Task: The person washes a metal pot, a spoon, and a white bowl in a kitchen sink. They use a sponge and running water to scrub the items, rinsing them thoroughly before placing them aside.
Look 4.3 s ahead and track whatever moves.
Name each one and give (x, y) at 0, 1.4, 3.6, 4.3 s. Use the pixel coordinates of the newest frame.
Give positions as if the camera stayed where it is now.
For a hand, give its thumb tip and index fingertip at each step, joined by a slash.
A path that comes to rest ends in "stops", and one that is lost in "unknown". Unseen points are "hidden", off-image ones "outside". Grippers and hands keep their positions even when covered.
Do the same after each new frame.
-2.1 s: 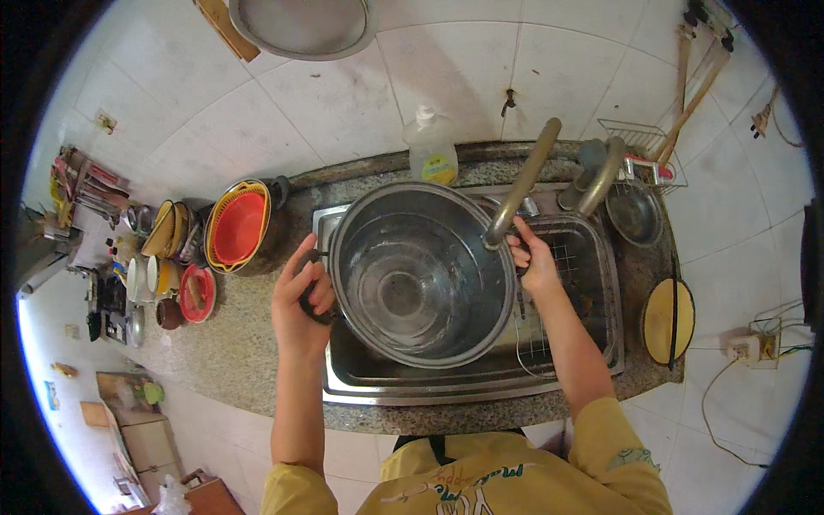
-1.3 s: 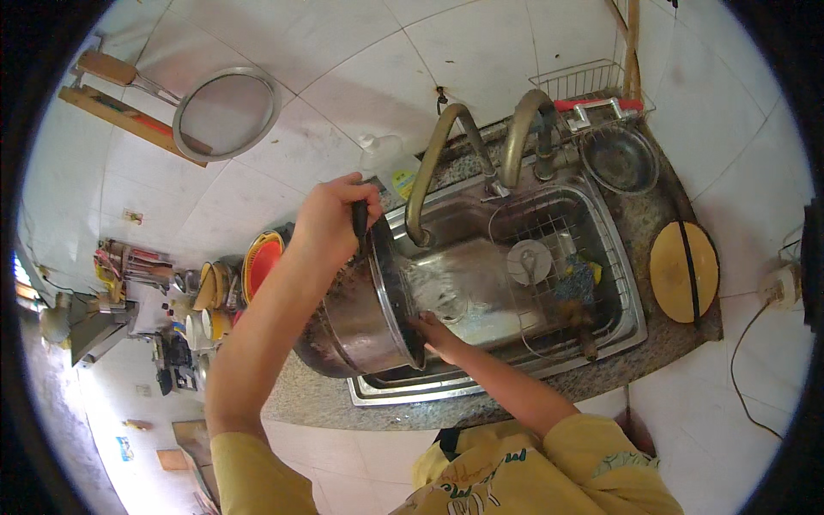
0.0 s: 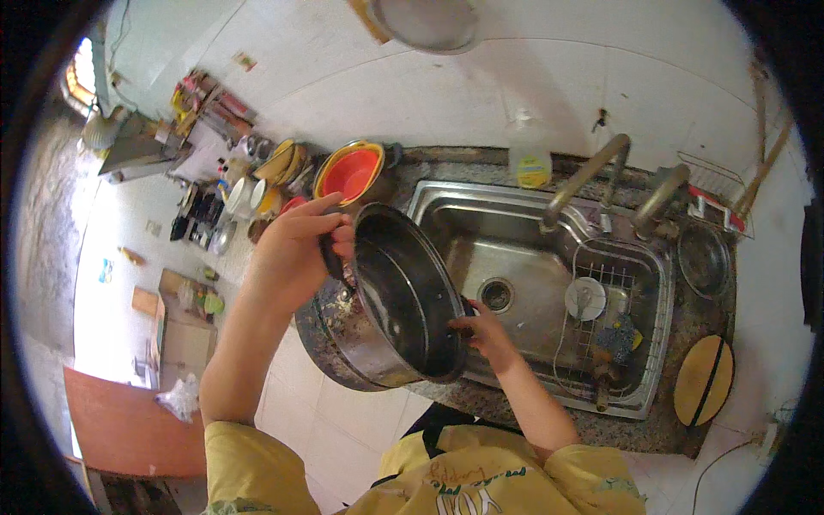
large metal pot with black handles: (382, 299) (227, 263) (232, 257) (232, 257)
small white bowl: (585, 299) (585, 299) (525, 288) (529, 276)
metal spoon: (582, 304) (582, 304) (520, 288) (531, 285)
left hand: (332, 215)/(348, 193) (236, 283)/(235, 286) (516, 297)/(516, 300) (530, 307)/(538, 317)
right hand: (453, 315)/(456, 304) (511, 330)/(513, 338) (613, 314)/(616, 299) (585, 257)/(590, 231)

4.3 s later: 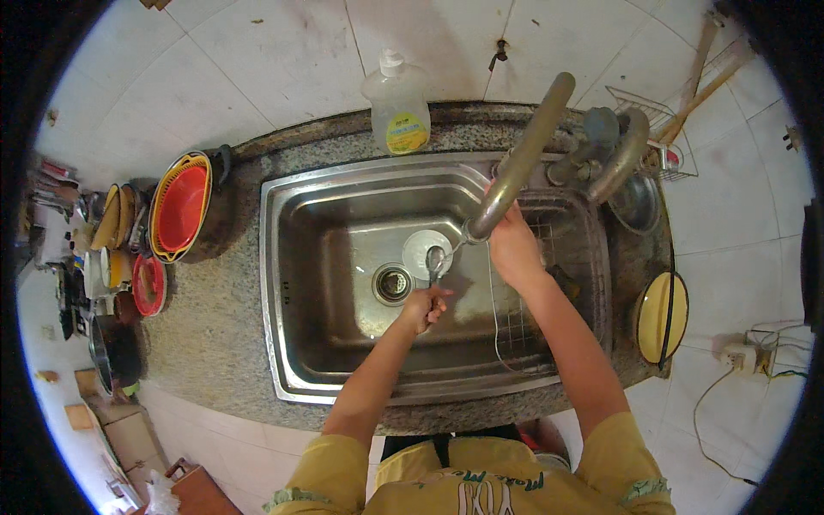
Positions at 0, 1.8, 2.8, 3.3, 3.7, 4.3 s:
metal spoon: (434, 269) (441, 266) (475, 259) (438, 237) (471, 225) (445, 230)
left hand: (436, 285)/(449, 293) (438, 283)/(457, 293) (470, 273)/(473, 274) (411, 318)/(410, 314) (147, 307)/(143, 305) (133, 277)/(131, 278)
right hand: (495, 224)/(495, 191) (437, 249)/(441, 236) (507, 199)/(502, 196) (468, 187)/(438, 208) (492, 204)/(485, 208) (472, 224)/(466, 222)

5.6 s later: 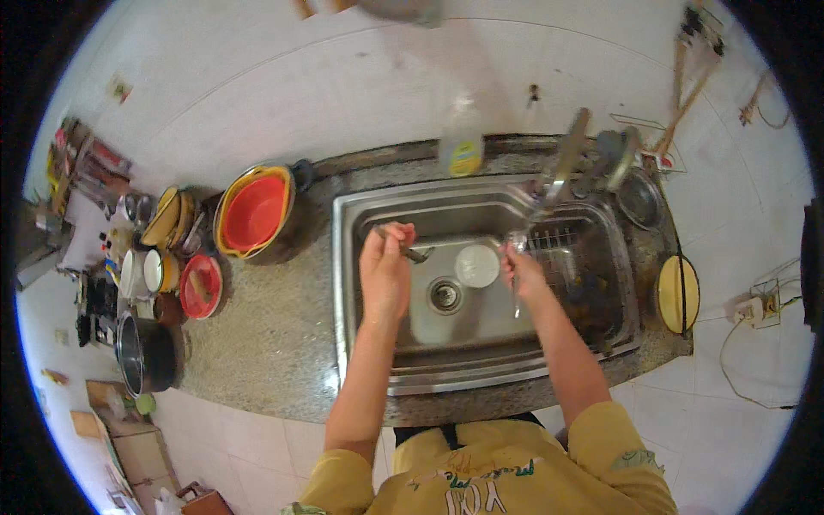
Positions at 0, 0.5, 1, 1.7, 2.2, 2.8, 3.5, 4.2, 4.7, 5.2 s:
metal spoon: (515, 261) (501, 274) (496, 264) (508, 240) (511, 255) (520, 266) (507, 255) (498, 237) (502, 251) (505, 225)
second metal spoon: (403, 248) (514, 276) (495, 258) (507, 243) (507, 256) (515, 266) (504, 254) (492, 237) (499, 252) (495, 229)
left hand: (392, 235)/(396, 239) (513, 316)/(523, 317) (505, 268)/(488, 266) (510, 272)/(500, 259) (507, 260)/(517, 276) (523, 283)/(531, 292) (512, 254)/(514, 265) (498, 235)/(508, 248) (508, 261)/(513, 271) (503, 229)/(498, 229)
right hand: (509, 246)/(500, 253) (506, 242)/(492, 242) (507, 227)/(486, 232) (506, 222)/(504, 232) (507, 228)/(513, 232) (515, 236)/(514, 231) (507, 232)/(506, 226) (505, 224)/(492, 234) (508, 224)/(503, 206) (511, 230)/(494, 236)

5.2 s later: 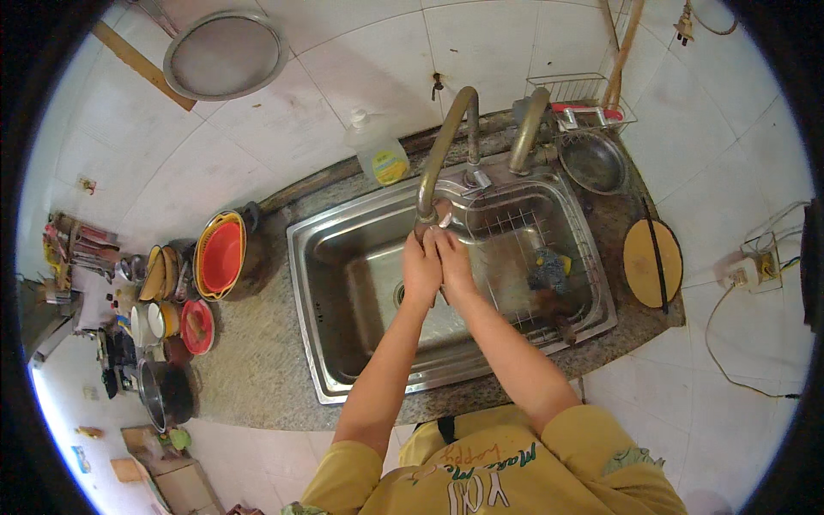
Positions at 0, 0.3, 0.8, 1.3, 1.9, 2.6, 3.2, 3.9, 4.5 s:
metal spoon: (435, 224) (438, 230) (436, 259) (443, 255) (439, 243) (432, 238) (439, 228) (446, 250) (448, 247)
second metal spoon: (426, 230) (429, 234) (433, 262) (434, 264) (426, 241) (417, 237) (427, 228) (425, 246) (428, 247)
left hand: (430, 230)/(429, 230) (430, 232)/(428, 230) (424, 233)/(424, 228) (426, 235)/(422, 230) (446, 240)/(453, 239) (440, 240)/(446, 245) (454, 235)/(459, 235) (430, 228)/(438, 227) (427, 233)/(439, 233)
right hand: (442, 228)/(430, 236) (438, 247)/(431, 250) (441, 274)/(441, 290) (448, 273)/(450, 284) (447, 265)/(448, 275) (440, 254)/(438, 258) (447, 252)/(445, 261) (451, 272)/(450, 283) (453, 269)/(457, 281)

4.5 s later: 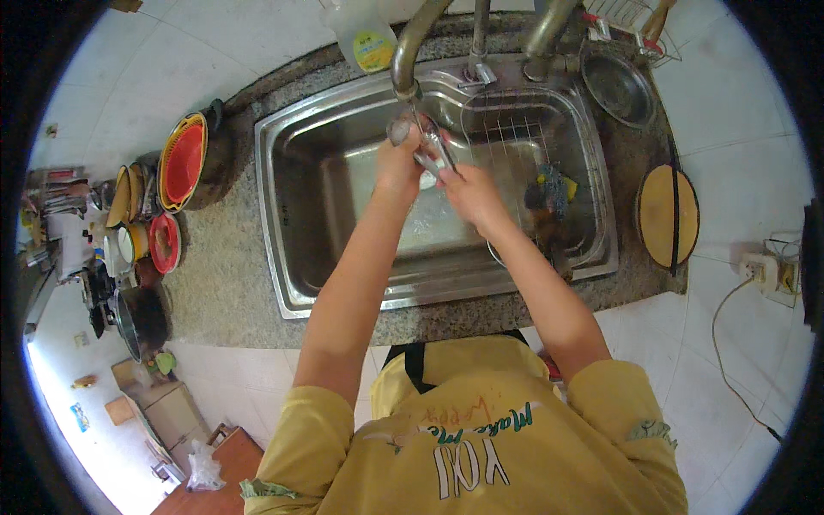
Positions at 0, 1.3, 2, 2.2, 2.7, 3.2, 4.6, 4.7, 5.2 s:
metal spoon: (436, 144) (430, 140) (433, 129) (432, 154) (436, 137) (431, 150) (425, 164) (420, 158) (431, 152)
second metal spoon: (412, 143) (414, 141) (415, 128) (403, 127) (422, 134) (409, 131) (405, 152) (396, 149) (421, 151)
left hand: (412, 126)/(428, 127) (443, 149)/(452, 148) (447, 141)/(460, 135) (415, 114)/(420, 104) (447, 152)/(459, 155) (406, 118)/(431, 116) (411, 157)/(423, 155) (401, 154)/(415, 153) (437, 162)/(436, 164)
right hand: (440, 170)/(444, 186) (445, 169)/(445, 181) (446, 165)/(447, 182) (442, 181)/(442, 199) (439, 178)/(437, 193) (442, 179)/(443, 198) (415, 121)/(419, 117) (414, 127)/(416, 114) (430, 114)/(436, 120)

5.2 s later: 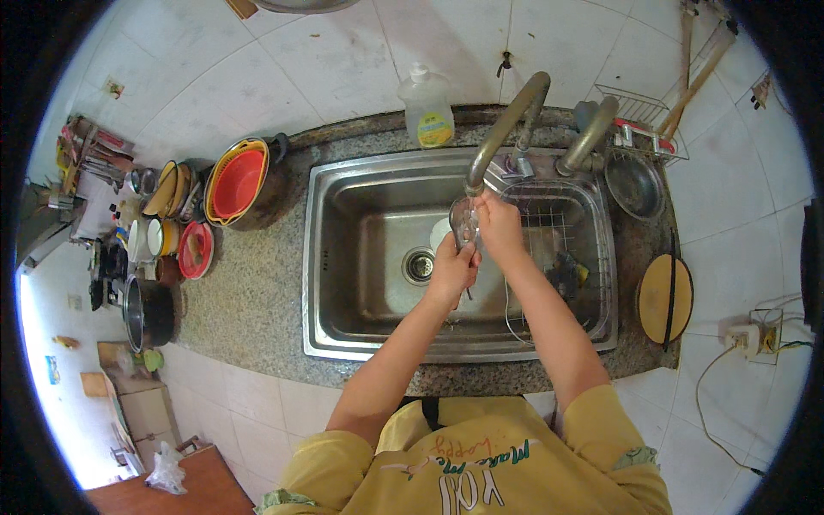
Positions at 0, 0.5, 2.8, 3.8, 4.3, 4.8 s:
metal spoon: (470, 232) (464, 231) (461, 215) (462, 216) (471, 222) (468, 226)
second metal spoon: (461, 229) (456, 224) (447, 217) (454, 217) (468, 222) (461, 223)
left hand: (473, 241)/(472, 243) (460, 223)/(468, 245) (459, 236)/(459, 237) (454, 239)/(453, 212) (470, 250)/(475, 244) (460, 246)/(459, 258)
right hand: (474, 198)/(477, 204) (459, 206)/(463, 199) (453, 219)/(454, 227) (480, 191)/(473, 197) (462, 186)/(470, 198) (453, 177)/(464, 194)

